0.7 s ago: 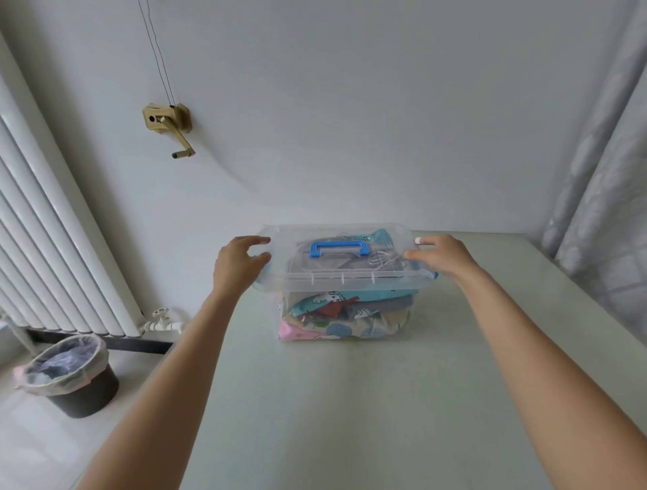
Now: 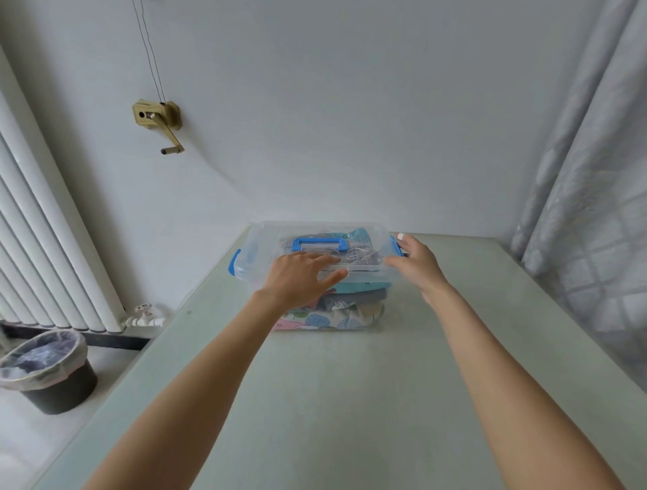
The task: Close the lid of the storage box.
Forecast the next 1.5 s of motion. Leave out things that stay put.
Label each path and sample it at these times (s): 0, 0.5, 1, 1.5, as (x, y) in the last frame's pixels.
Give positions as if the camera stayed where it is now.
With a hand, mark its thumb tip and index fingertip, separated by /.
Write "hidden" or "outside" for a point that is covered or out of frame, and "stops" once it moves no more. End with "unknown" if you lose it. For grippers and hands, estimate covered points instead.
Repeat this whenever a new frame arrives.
clear plastic box lid with blue handle: (319, 250) (314, 248) (316, 249) (335, 244)
left hand: (345, 269)/(339, 254) (290, 241)/(291, 225) (253, 258)/(243, 251) (271, 248)/(265, 239)
right hand: (384, 259)/(391, 237) (319, 246)/(322, 228) (289, 282)/(300, 246) (362, 264)/(394, 244)

